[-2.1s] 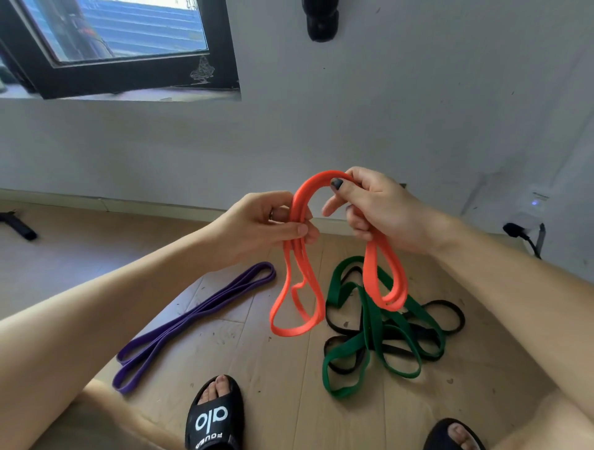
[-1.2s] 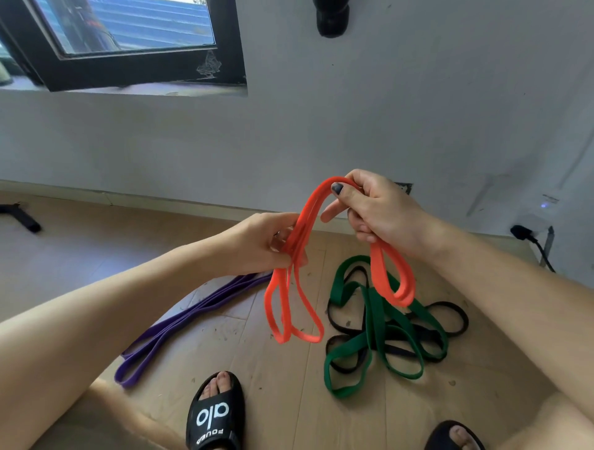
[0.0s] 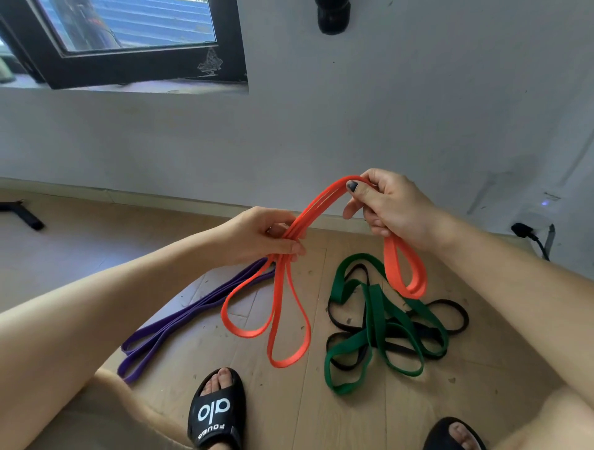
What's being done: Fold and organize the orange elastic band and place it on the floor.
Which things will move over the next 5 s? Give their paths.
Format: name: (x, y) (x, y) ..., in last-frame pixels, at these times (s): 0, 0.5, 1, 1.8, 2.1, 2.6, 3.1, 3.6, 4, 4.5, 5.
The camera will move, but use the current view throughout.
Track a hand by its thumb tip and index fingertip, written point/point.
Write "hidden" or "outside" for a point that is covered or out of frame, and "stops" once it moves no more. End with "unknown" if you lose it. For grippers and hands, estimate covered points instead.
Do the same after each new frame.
orange elastic band: (325, 197) (307, 239) (229, 295) (224, 335) (221, 336) (217, 335) (216, 338) (217, 337) (217, 328) (222, 322) (226, 312)
left hand: (296, 248)/(300, 240) (267, 264)/(262, 266) (186, 314)/(178, 323) (192, 357)/(189, 345) (174, 363)/(177, 351) (186, 373)/(171, 356) (173, 371)/(165, 367) (153, 380)/(155, 373) (148, 369)/(153, 361) (155, 356)/(163, 351) (192, 330)/(193, 322)
right hand: (350, 183)/(350, 194) (339, 223)/(342, 236) (254, 273)/(269, 281) (242, 305)/(253, 306) (238, 306)/(247, 299) (245, 303)/(247, 297) (255, 299)/(248, 296) (259, 297)/(252, 295) (259, 294)/(253, 288) (268, 284)/(261, 283) (263, 292)/(259, 288)

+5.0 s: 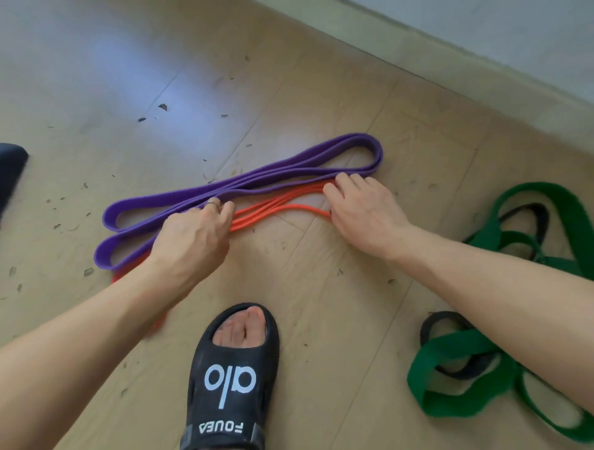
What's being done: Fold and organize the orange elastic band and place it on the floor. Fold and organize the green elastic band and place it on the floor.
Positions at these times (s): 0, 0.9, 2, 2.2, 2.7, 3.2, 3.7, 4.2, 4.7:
orange elastic band: (269, 206) (250, 209) stops
green elastic band: (515, 362) (574, 337) hidden hidden hidden hidden hidden hidden hidden
left hand: (212, 232)/(214, 221) (476, 337)/(484, 311) unknown
right hand: (343, 204)/(339, 194) (459, 354)/(434, 330) unknown

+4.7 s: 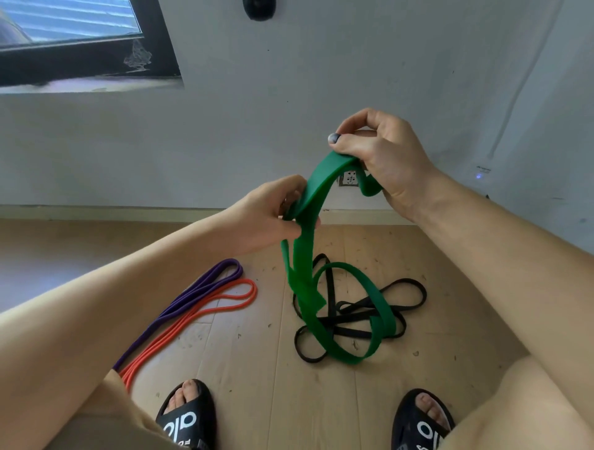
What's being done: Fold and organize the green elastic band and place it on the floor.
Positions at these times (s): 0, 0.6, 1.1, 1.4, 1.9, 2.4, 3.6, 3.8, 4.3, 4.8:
green elastic band: (303, 251) (279, 254) (288, 265) (293, 255) (288, 244) (306, 227) (311, 195) (298, 203) (292, 204) (301, 211)
left hand: (302, 231)/(311, 210) (315, 220)/(309, 208) (325, 239)/(322, 211) (308, 255)/(303, 236) (324, 213)/(316, 199) (336, 248)/(325, 223) (336, 213)/(322, 201) (326, 217)/(314, 206) (309, 227)/(302, 226) (315, 229)/(318, 211)
right hand: (333, 141)/(340, 138) (365, 168)/(366, 158) (293, 174)/(299, 194) (306, 122)/(318, 140) (306, 151)/(298, 174) (314, 143)/(327, 146) (314, 140)/(295, 150) (285, 168)/(287, 180) (346, 156)/(355, 162) (287, 190)/(299, 195)

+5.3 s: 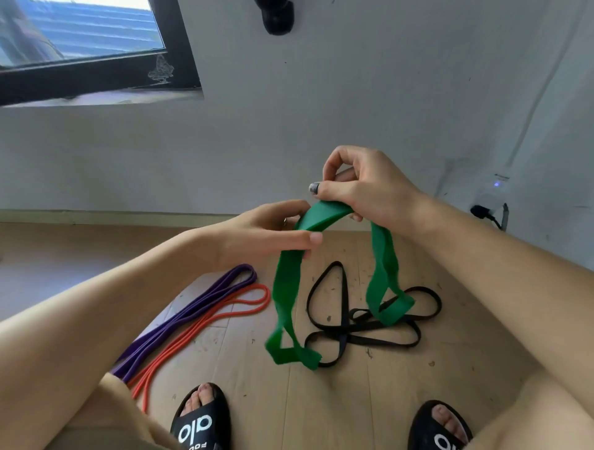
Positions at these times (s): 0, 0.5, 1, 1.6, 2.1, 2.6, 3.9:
green elastic band: (320, 215) (315, 222) (323, 218) (339, 211) (310, 238) (328, 222) (345, 217)
left hand: (324, 241)/(320, 237) (325, 251)/(310, 242) (324, 246)/(306, 250) (311, 250)/(308, 231) (329, 253)/(313, 247) (323, 267)/(314, 260) (311, 258)/(302, 261)
right hand: (309, 184)/(324, 183) (310, 193)/(329, 192) (330, 178)/(348, 176) (366, 170)/(382, 171) (293, 207)/(300, 233) (323, 182)/(335, 183) (359, 180)/(371, 189)

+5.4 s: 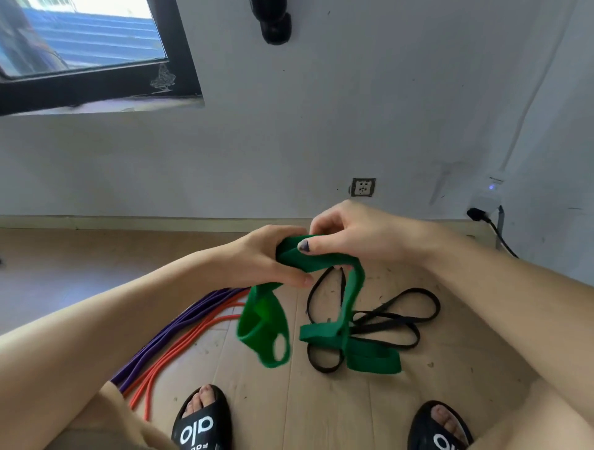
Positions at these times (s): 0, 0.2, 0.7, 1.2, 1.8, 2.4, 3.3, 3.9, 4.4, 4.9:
green elastic band: (329, 259) (335, 231) (353, 205) (366, 193) (377, 205) (378, 211) (370, 241) (320, 246) (314, 246) (306, 225)
left hand: (310, 280)/(316, 260) (313, 278)/(313, 243) (293, 260)/(270, 223) (293, 305)/(314, 258) (253, 231)/(269, 225) (256, 265)/(244, 250) (284, 296)/(286, 240) (305, 262)/(308, 246) (278, 280)/(278, 270) (297, 237)/(294, 233)
right hand: (297, 242)/(311, 255) (304, 213)/(318, 233) (321, 185)/(341, 208) (335, 172)/(346, 186) (376, 198)/(382, 211) (379, 207)/(386, 217) (323, 227)/(341, 245) (322, 270)/(310, 251) (325, 265)/(312, 244) (328, 272)/(320, 250)

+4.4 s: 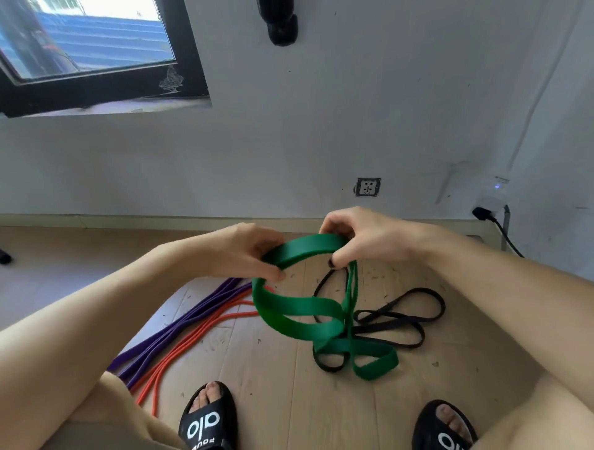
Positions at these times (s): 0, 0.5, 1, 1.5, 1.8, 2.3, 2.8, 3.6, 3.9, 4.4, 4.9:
green elastic band: (320, 243) (312, 223) (309, 215) (311, 222) (308, 200) (321, 240) (321, 242) (313, 244) (311, 243) (292, 248) (283, 253)
left hand: (285, 277)/(284, 267) (304, 234)/(301, 230) (303, 252)/(303, 236) (292, 268)/(295, 250) (313, 254)/(316, 233) (330, 259)/(330, 249) (337, 259)/(324, 241) (329, 264)/(316, 254) (320, 267)/(314, 252) (310, 260)/(304, 255) (282, 289)/(277, 264)
right hand: (331, 263)/(318, 242) (334, 269)/(326, 248) (310, 235)/(299, 200) (319, 238)/(297, 210) (295, 215)/(292, 192) (290, 192)/(299, 172) (309, 163)/(326, 153) (327, 150)/(334, 147) (345, 139)/(352, 136) (364, 170)/(377, 157) (301, 259)/(285, 234)

